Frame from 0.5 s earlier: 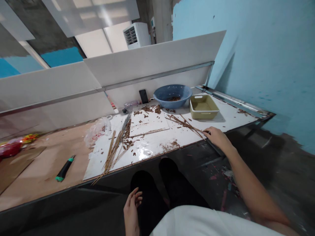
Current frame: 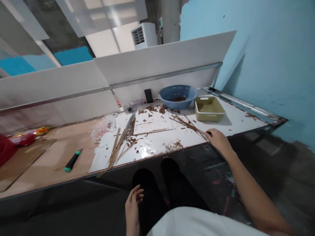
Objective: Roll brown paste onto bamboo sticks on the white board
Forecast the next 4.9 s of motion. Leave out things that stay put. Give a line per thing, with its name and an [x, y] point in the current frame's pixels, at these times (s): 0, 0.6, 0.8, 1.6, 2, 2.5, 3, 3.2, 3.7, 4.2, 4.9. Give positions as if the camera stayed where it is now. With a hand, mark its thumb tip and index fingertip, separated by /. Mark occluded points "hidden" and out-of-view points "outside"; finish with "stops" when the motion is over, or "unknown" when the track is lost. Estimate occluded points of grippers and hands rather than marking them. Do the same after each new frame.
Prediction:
thin bamboo stick: hidden hidden hidden [109, 152] [104, 153] [101, 158] [102, 135] [121, 131] [154, 124] stops
left hand: [138, 189]/[139, 186] [110, 164]/[105, 163] [109, 163]/[104, 162] [104, 159]/[103, 160] [95, 164]/[97, 167] [90, 167]/[89, 170] [89, 145]/[90, 150] [111, 114]/[118, 119] [140, 114]/[140, 120] [137, 114]/[137, 122] [137, 114]/[138, 122]
right hand: [206, 133]/[205, 134] [215, 143]/[219, 136] [216, 143]/[217, 138] [212, 147]/[210, 144] [209, 147]/[207, 144] [207, 147]/[205, 144] [184, 128]/[181, 124] [165, 112]/[165, 112] [161, 113]/[164, 112] [161, 113]/[163, 112] [161, 109]/[161, 109]

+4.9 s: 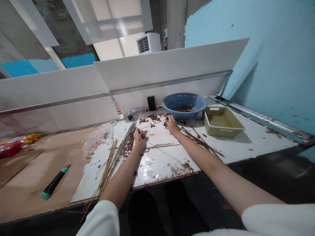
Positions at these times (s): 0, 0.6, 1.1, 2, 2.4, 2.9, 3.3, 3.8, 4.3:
right hand: [166, 119]/[165, 118] [167, 121]/[165, 115] [162, 124]/[167, 123] [162, 125]/[164, 120] [164, 124]/[164, 124] stops

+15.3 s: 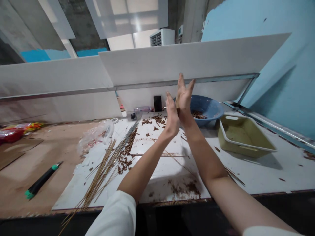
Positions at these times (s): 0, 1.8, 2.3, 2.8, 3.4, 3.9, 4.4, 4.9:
thin bamboo stick: [174, 159] [174, 159] [174, 159] [163, 154] [174, 97] [181, 95] [177, 95] [176, 99]
piece of brown paste: [177, 105] [150, 109] [140, 106] [141, 106] [143, 109] [144, 108] [144, 114] [145, 112]
left hand: [167, 95]/[165, 87] [142, 103]/[149, 101] [136, 94]/[140, 97] [146, 95]/[146, 103] [154, 108]/[150, 110] [153, 109]/[151, 111] [152, 119]/[148, 120] [153, 113]/[149, 117]
right hand: [186, 76]/[175, 69] [170, 89]/[172, 92] [153, 150]/[156, 142] [148, 130]/[152, 133] [156, 97]/[155, 99] [160, 103]/[157, 107] [158, 109]/[154, 113] [155, 108]/[152, 106]

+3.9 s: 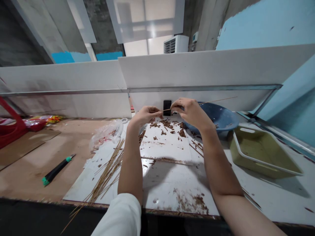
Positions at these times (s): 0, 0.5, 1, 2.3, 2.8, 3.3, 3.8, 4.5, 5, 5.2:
thin bamboo stick: [199, 104] [195, 104] [193, 108] [195, 106] [198, 107] [195, 109] [192, 108] [196, 108] stops
piece of brown paste: [157, 112] [156, 118] [157, 116] [162, 111] [165, 113] [163, 113] [165, 114] [168, 107] [170, 107] [171, 107]
left hand: [165, 114]/[163, 115] [163, 123]/[160, 124] [165, 117]/[160, 121] [167, 115]/[165, 117] [169, 118]/[166, 116] [170, 116]/[168, 117] [168, 117]/[167, 120] [169, 108]/[167, 106] [172, 108]/[170, 107] [173, 108]/[171, 107]
right hand: [173, 108]/[169, 111] [170, 114]/[165, 117] [167, 113]/[164, 111] [171, 110]/[168, 102] [172, 113]/[167, 101] [168, 114]/[164, 102] [177, 114]/[170, 102] [177, 109]/[177, 98] stops

